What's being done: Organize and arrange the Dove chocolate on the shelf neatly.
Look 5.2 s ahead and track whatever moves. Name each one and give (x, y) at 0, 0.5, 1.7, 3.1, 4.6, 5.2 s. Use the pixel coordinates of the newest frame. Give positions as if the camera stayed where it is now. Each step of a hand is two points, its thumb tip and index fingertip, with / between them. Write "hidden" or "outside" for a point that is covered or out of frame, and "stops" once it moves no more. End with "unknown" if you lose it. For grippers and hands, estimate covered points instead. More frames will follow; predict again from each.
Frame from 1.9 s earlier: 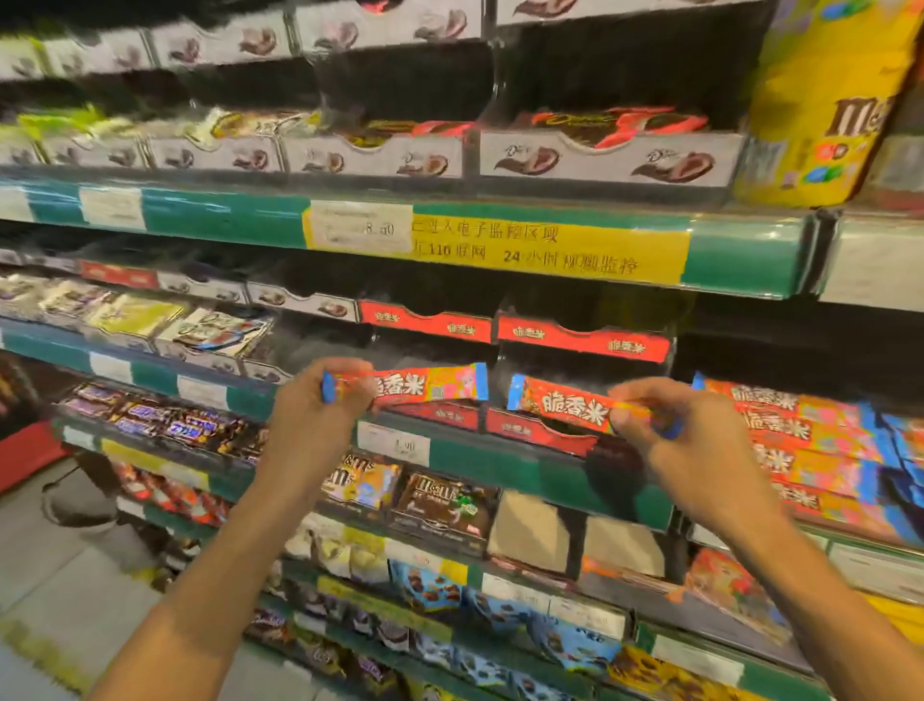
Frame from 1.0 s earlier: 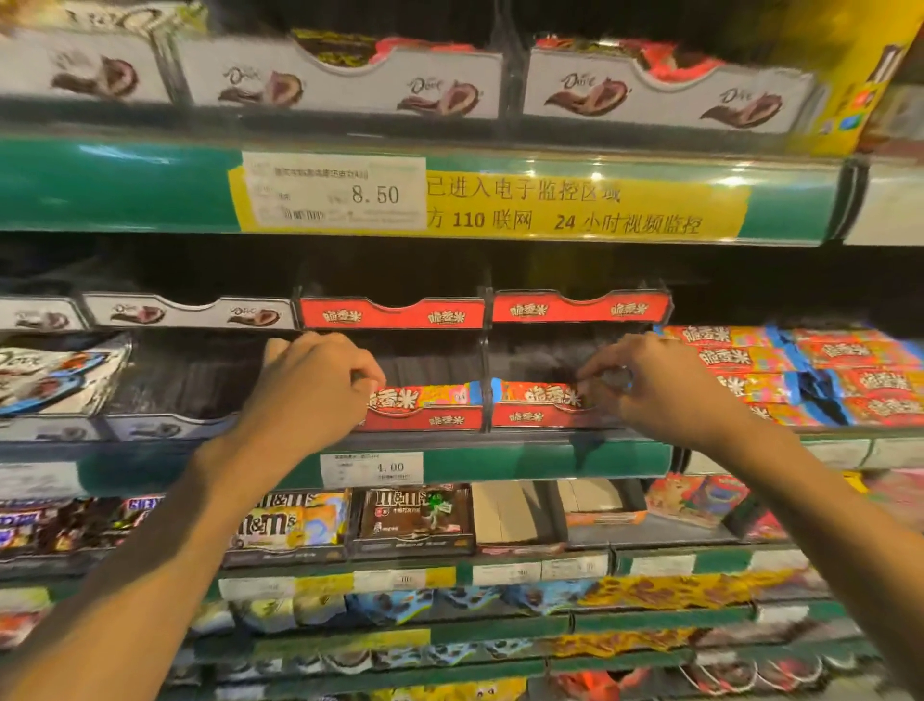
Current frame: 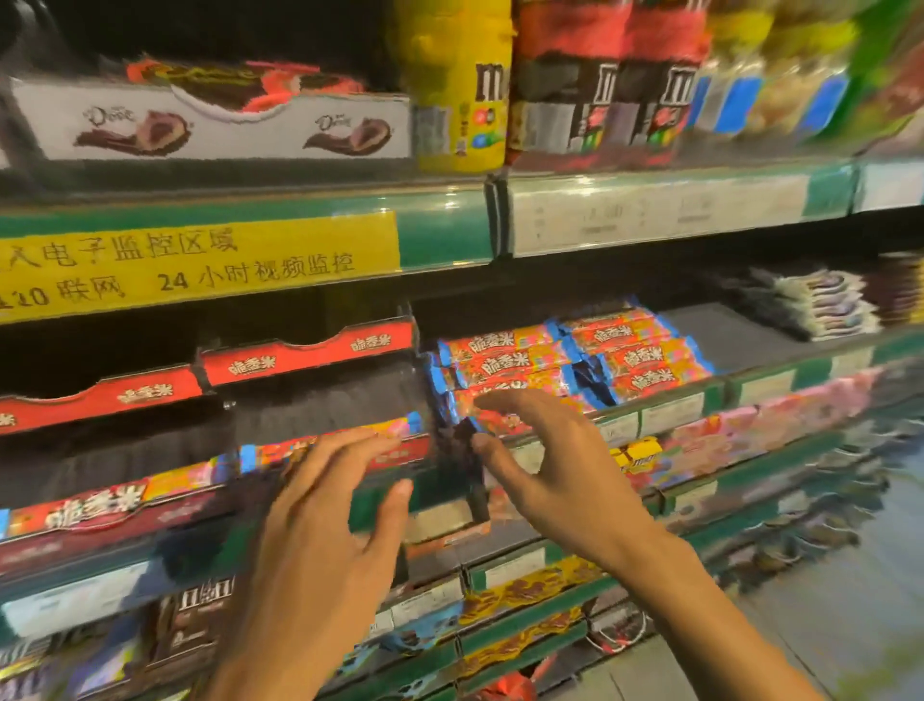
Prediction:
orange candy bar with blue ends: (498, 344) (510, 340) (470, 370) (76, 468) (309, 406) (309, 406)
orange candy bar with blue ends: (606, 321) (622, 319) (561, 347) (337, 410) (326, 415) (326, 415)
orange candy bar with blue ends: hidden hidden hidden (609, 324) (609, 324) (624, 340)
left hand: (409, 480)/(412, 441) (546, 370)/(525, 351) (448, 373)/(471, 353) (142, 479)/(144, 415) (527, 338)/(516, 311) (516, 332)/(496, 335)
right hand: (477, 436)/(475, 398) (640, 349)/(639, 310) (576, 353)/(580, 340) (303, 456)/(312, 413) (626, 353)/(621, 334) (630, 364)/(628, 343)

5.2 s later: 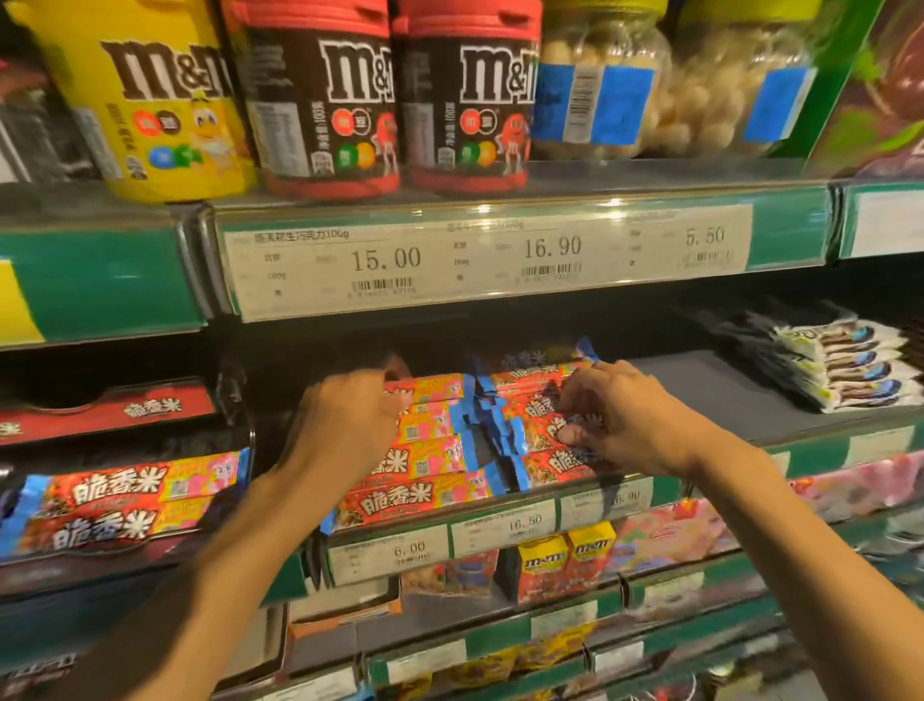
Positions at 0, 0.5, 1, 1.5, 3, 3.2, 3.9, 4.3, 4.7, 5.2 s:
orange candy bar with blue ends: (404, 392) (359, 395) outside outside outside outside outside outside hidden hidden
orange candy bar with blue ends: (556, 400) (522, 393) (208, 497) (136, 488) (148, 485) (138, 484) stops
left hand: (406, 386)/(390, 387) (350, 394)/(363, 374) outside outside outside outside outside (193, 573)/(229, 520) (405, 507)/(401, 485) (437, 482)/(438, 446)
right hand: (554, 434)/(558, 405) (507, 399)/(508, 385) (129, 527)/(166, 490) (73, 494)/(75, 483) (0, 542)/(101, 448) outside/(91, 449) outside/(70, 451) (325, 502)/(336, 480) (565, 466)/(562, 439) (569, 463)/(567, 447)

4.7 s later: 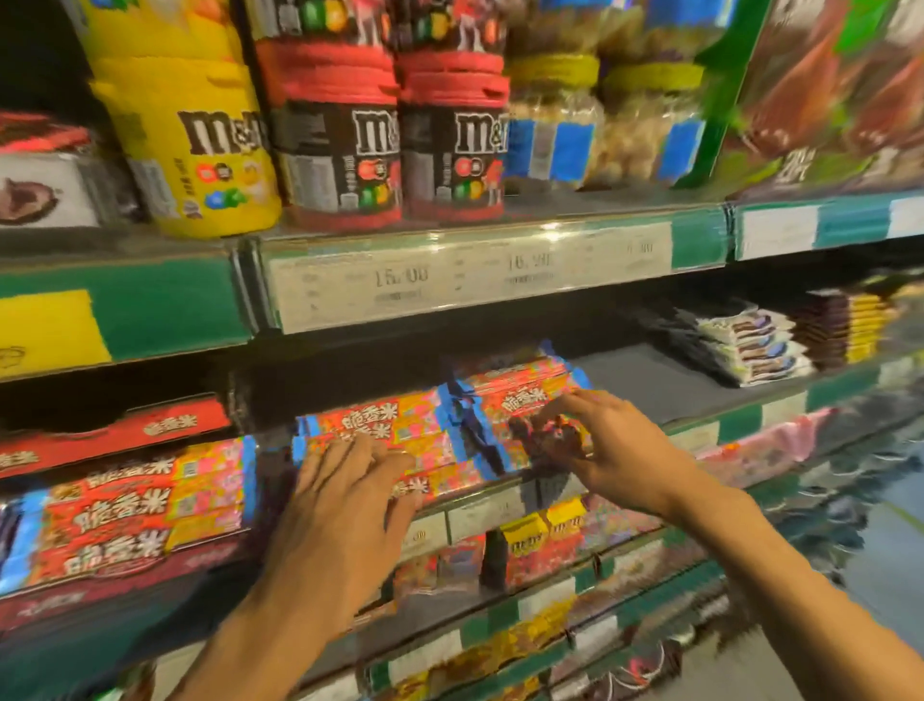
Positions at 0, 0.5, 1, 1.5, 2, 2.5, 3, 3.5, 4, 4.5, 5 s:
orange candy bar with blue ends: (411, 489) (424, 484) (422, 466) (96, 546) outside outside outside hidden hidden hidden hidden
orange candy bar with blue ends: (563, 437) (552, 447) (540, 406) (338, 468) (156, 505) (145, 530) (128, 544) stops
orange candy bar with blue ends: hidden hidden hidden hidden (384, 474) (384, 474) (384, 474) (384, 474) (399, 471) stops
orange candy bar with blue ends: hidden hidden hidden hidden hidden (555, 438) (555, 438) (555, 438) (555, 439) (562, 445) (527, 417)
left hand: (411, 494)/(401, 479) (435, 472)/(430, 442) (432, 474)/(428, 443) (79, 566)/(109, 511) outside outside outside (373, 475)/(373, 463) (409, 484)/(401, 461) (418, 487)/(409, 455) (411, 475)/(409, 459)
right hand: (543, 447)/(537, 425) (545, 445)/(541, 433) (544, 410)/(540, 401) (317, 485)/(318, 468) (110, 521)/(105, 503) (85, 573)/(103, 528) (154, 554)/(174, 523) (518, 449)/(512, 440) (542, 444)/(530, 435) (543, 448)/(548, 438) (515, 423)/(523, 417)

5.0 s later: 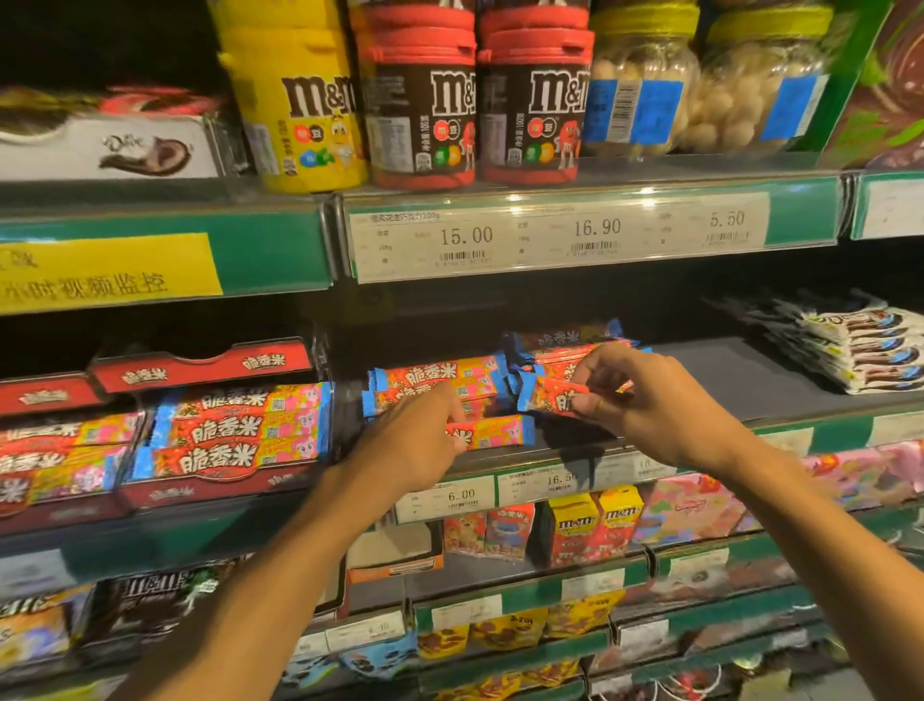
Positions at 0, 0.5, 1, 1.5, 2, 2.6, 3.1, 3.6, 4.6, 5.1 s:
orange candy bar with blue ends: (459, 434) (203, 429) outside (2, 484) outside outside hidden hidden hidden hidden
orange candy bar with blue ends: (585, 395) (406, 422) (243, 421) (252, 448) (220, 450) (229, 453) (229, 453) (229, 453) hidden hidden
orange candy bar with blue ends: hidden hidden hidden (433, 374) (433, 374) (433, 374) (433, 374) (442, 373) (28, 455) (6, 466)
orange candy bar with blue ends: hidden hidden hidden (588, 380) (588, 380) (588, 380) (588, 380) (591, 385) (238, 421) (225, 432)
left hand: (464, 437)/(464, 421) (194, 436)/(215, 415) outside/(14, 446) (19, 459)/(37, 444) outside/(34, 428) (253, 468)/(263, 455) (443, 407)/(435, 402) (452, 402)/(461, 381) (41, 451)/(56, 432) (32, 484)/(49, 445)
right hand: (571, 399)/(580, 393) (384, 430)/(388, 422) (219, 423)/(217, 412) (216, 432)/(230, 417) (148, 498)/(193, 417) (388, 448)/(395, 422) (586, 401)/(579, 378) (585, 397)/(590, 373) (237, 443)/(227, 413) (180, 495)/(229, 443)

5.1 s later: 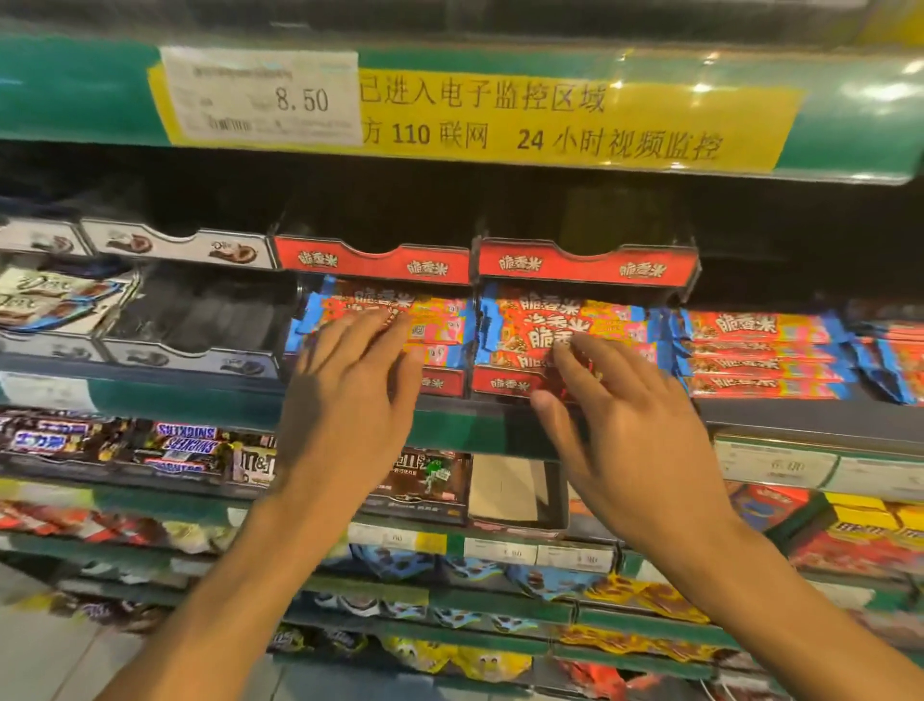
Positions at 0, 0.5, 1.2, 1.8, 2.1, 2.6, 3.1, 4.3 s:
orange candy bar with blue ends: (758, 327) (758, 327) (758, 327) (758, 327) (758, 327) (758, 327) (774, 321) (792, 308)
left hand: (413, 348)/(403, 316) (438, 328)/(406, 288) (420, 339)/(401, 285) (420, 336)/(399, 281) (425, 327)/(400, 273) (637, 385)/(623, 371) (825, 332)/(795, 309) (801, 310)/(825, 289)
right hand: (545, 390)/(565, 351) (522, 344)/(554, 294) (520, 346)/(546, 295) (520, 361)/(544, 295) (523, 357)/(547, 296) (704, 379)/(706, 366) outside outside

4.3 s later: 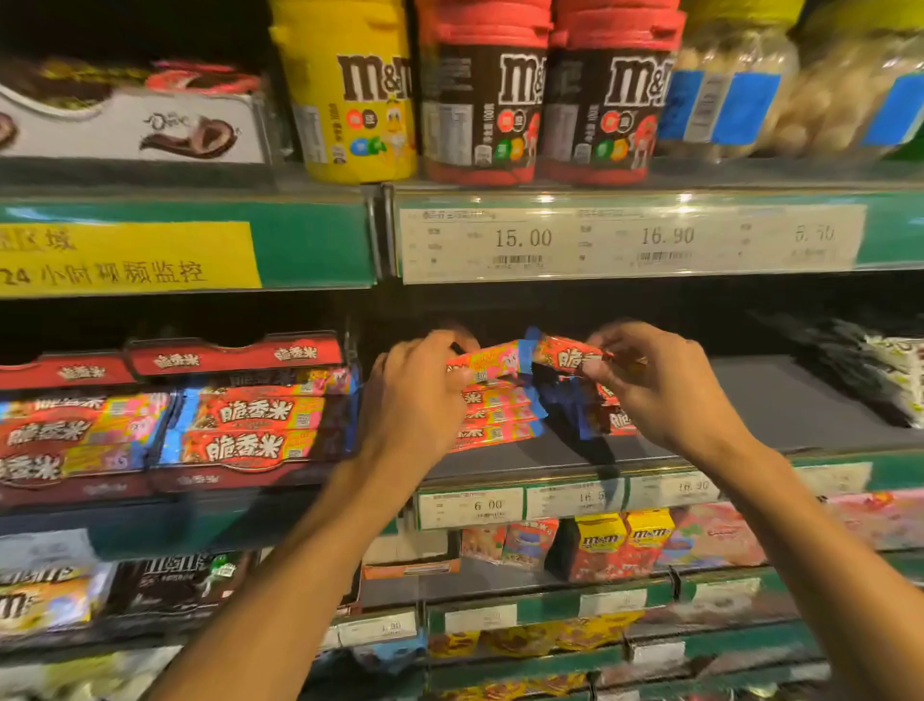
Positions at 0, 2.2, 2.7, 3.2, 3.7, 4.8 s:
orange candy bar with blue ends: (592, 357) (171, 328) hidden hidden hidden hidden
right hand: (584, 367)/(587, 351) (192, 329)/(153, 334) (145, 350)/(187, 350) (303, 428)/(324, 383) (592, 426)/(606, 400) (600, 434)/(603, 398)

